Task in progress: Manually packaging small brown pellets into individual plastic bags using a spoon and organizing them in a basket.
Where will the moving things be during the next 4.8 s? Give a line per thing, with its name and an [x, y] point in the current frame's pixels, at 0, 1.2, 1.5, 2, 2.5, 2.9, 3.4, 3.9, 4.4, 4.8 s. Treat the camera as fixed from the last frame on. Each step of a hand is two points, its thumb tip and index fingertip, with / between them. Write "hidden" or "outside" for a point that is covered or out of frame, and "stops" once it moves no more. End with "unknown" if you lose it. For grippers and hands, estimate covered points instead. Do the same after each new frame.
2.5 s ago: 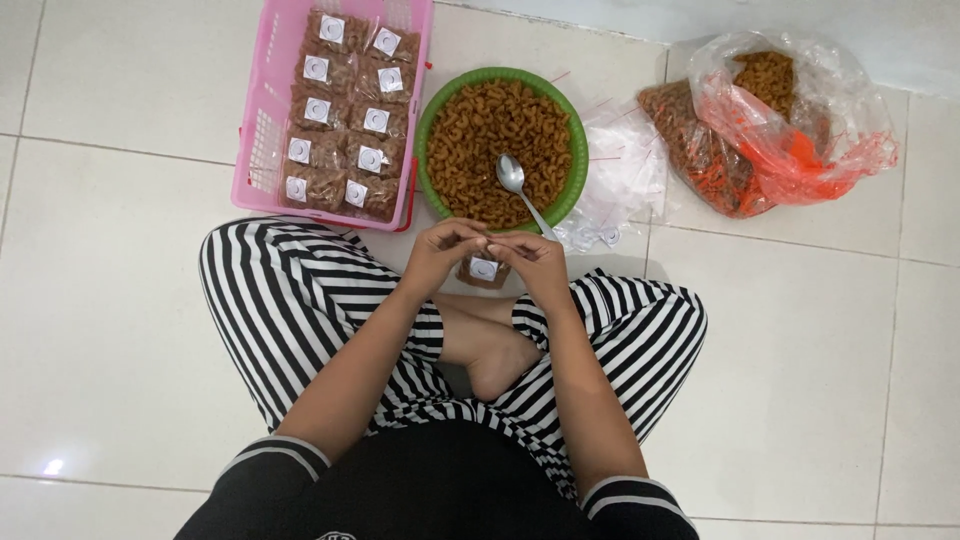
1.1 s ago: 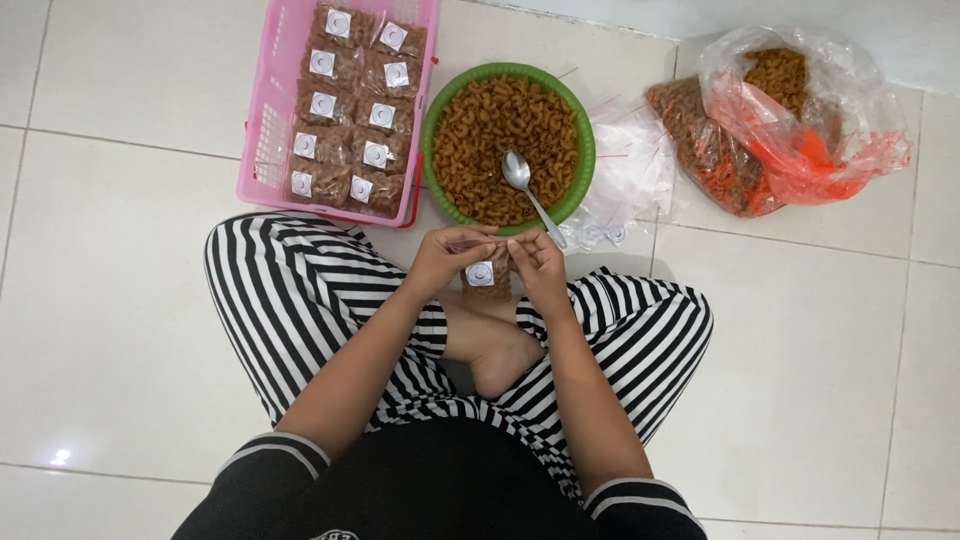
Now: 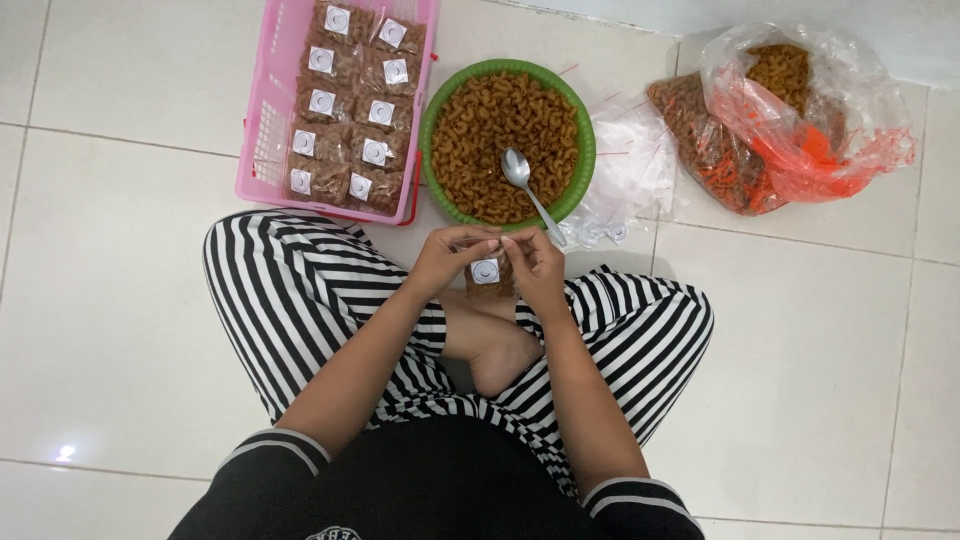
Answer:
filled snack packet with white label: [489, 272] [495, 260] [489, 263] [486, 259] [491, 244] [498, 248] [495, 232] [499, 234] [495, 225] [465, 110]
left hand: [498, 243]/[500, 236] [484, 227]/[484, 225] [489, 230]/[488, 231] [498, 237]/[498, 238] [482, 221]/[483, 228] [490, 234]/[489, 232] [482, 212]/[477, 206] [505, 237]/[484, 240] [486, 218]/[489, 233] [451, 179]/[429, 161]
right hand: [507, 235]/[505, 239] [513, 233]/[513, 235] [501, 236]/[503, 238] [498, 239]/[499, 238] [510, 227]/[512, 237] [508, 235]/[501, 231] [510, 228]/[515, 249] [519, 227]/[518, 248] [508, 231]/[505, 221] [465, 178]/[503, 137]

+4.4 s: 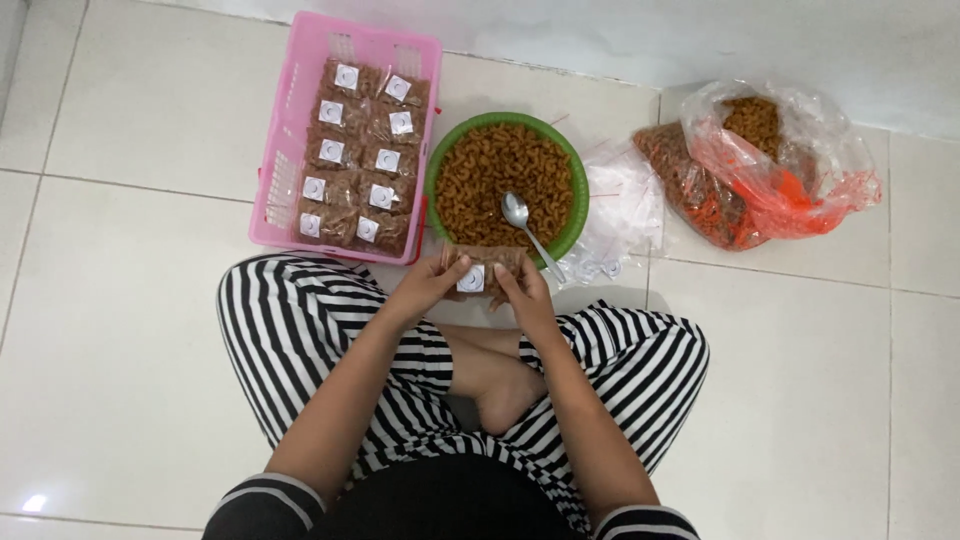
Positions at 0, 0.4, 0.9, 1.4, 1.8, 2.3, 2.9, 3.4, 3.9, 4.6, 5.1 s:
filled snack packet with white label: [483, 273] [456, 175] [444, 220] [451, 166] stops
small clear plastic bag: hidden hidden hidden hidden [586, 194] [542, 220] [484, 215] [480, 228] [501, 222] [489, 241] [502, 242]
metal spoon: [526, 229] [526, 229] [526, 229] [526, 229] [526, 229] [526, 229] [526, 229] [526, 229] [526, 229] [526, 229] [565, 201]
left hand: [478, 253]/[481, 266] [444, 217]/[424, 199] [439, 247]/[429, 216] [481, 251]/[483, 227] [461, 251]/[472, 241] [476, 248]/[478, 232] [501, 253]/[497, 253] [512, 268]/[510, 265] [490, 254]/[494, 256] [506, 253]/[490, 215] [517, 257]/[495, 203]
right hand: [499, 265]/[496, 255] [458, 216]/[493, 177] [475, 239]/[475, 237] [602, 197]/[604, 186] [566, 224]/[581, 192] [558, 227]/[555, 225] [501, 274]/[510, 241] [510, 262]/[504, 251] [536, 236]/[537, 223] [565, 225]/[595, 212] [582, 220]/[584, 212]

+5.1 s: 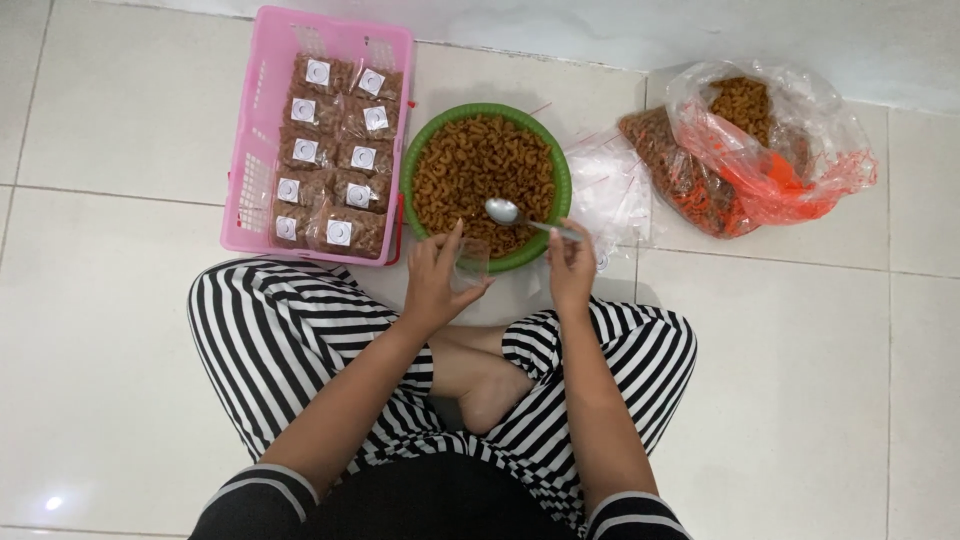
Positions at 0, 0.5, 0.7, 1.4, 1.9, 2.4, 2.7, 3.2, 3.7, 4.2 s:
metal spoon: [528, 222] [523, 217] [528, 222] [504, 257] [526, 221] [532, 224] [515, 251] [537, 217] [530, 224] [500, 260]
right hand: [555, 232]/[558, 223] [546, 232]/[534, 229] [569, 232]/[552, 229] [554, 267]/[535, 265] [553, 233]/[539, 233] [587, 239]/[569, 238] [575, 261]/[553, 262] [565, 236]/[551, 231] [580, 238]/[562, 235] [558, 269]/[535, 269]

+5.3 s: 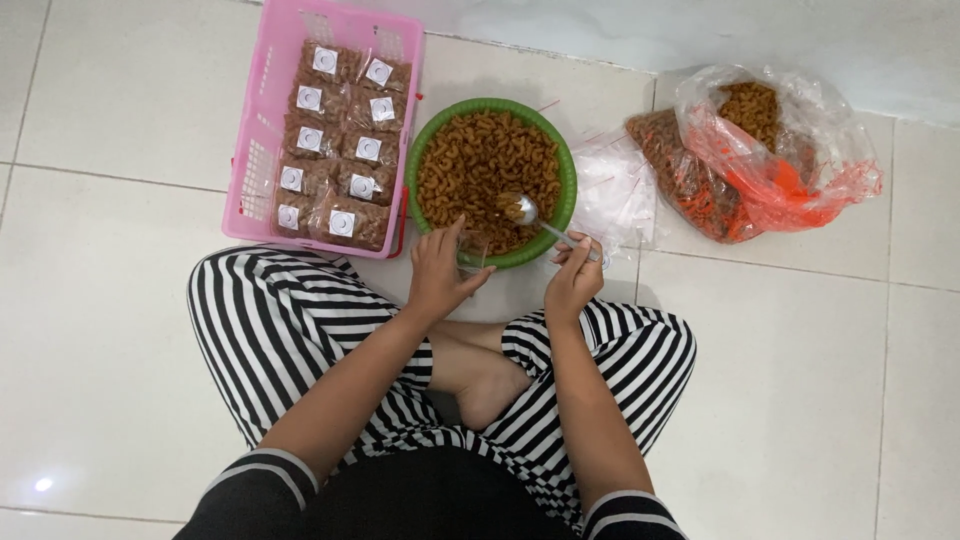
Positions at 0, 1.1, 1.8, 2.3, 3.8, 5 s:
metal spoon: [546, 226] [530, 222] [523, 247] [542, 217] [541, 220] [514, 245]
right hand: [589, 242]/[568, 237] [555, 238]/[540, 232] [582, 263]/[556, 260] [571, 250]/[556, 234] [570, 259]/[554, 241] [553, 277]/[533, 265]

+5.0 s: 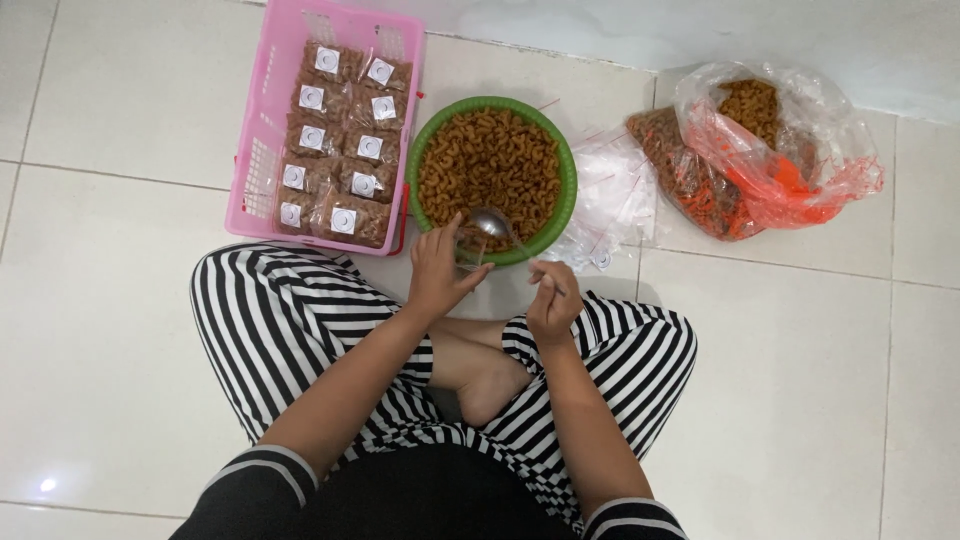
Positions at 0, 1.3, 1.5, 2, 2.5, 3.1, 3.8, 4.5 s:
metal spoon: [513, 240] [505, 255] [534, 219] [520, 223] [518, 245] [528, 222] [508, 250] [529, 225]
right hand: [552, 272]/[533, 260] [540, 275]/[520, 269] [570, 256]/[553, 241] [559, 234]/[539, 231] [578, 264]/[551, 258] [553, 236]/[538, 228] [562, 265]/[536, 260] [560, 236]/[542, 229]

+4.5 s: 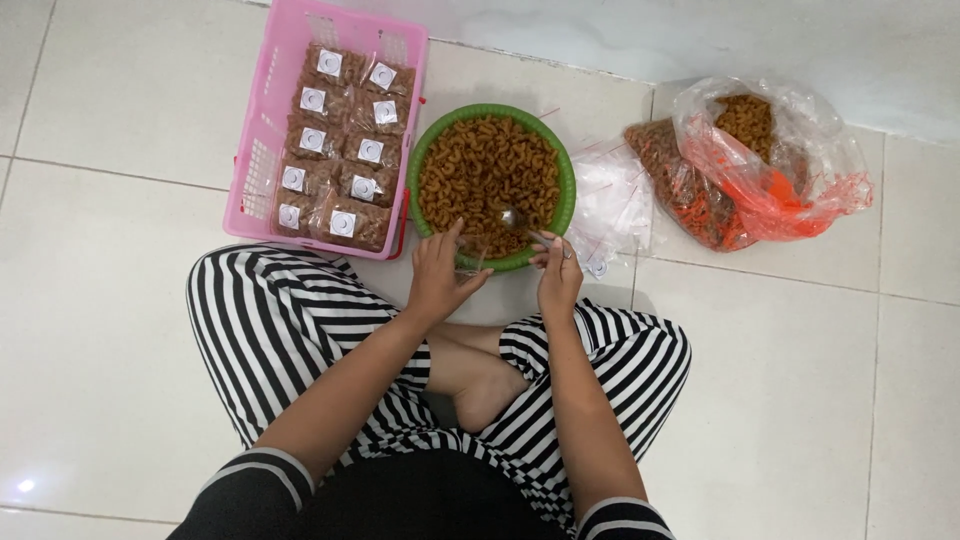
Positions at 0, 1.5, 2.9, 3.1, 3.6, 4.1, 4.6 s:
metal spoon: [530, 231] [526, 229] [542, 228] [528, 228] [534, 234] [505, 264] [525, 234]
right hand: [560, 242]/[542, 236] [546, 242]/[533, 236] [570, 252]/[556, 238] [549, 241]/[536, 235] [577, 246]/[554, 241] [552, 278]/[529, 275] [552, 244]/[535, 239]

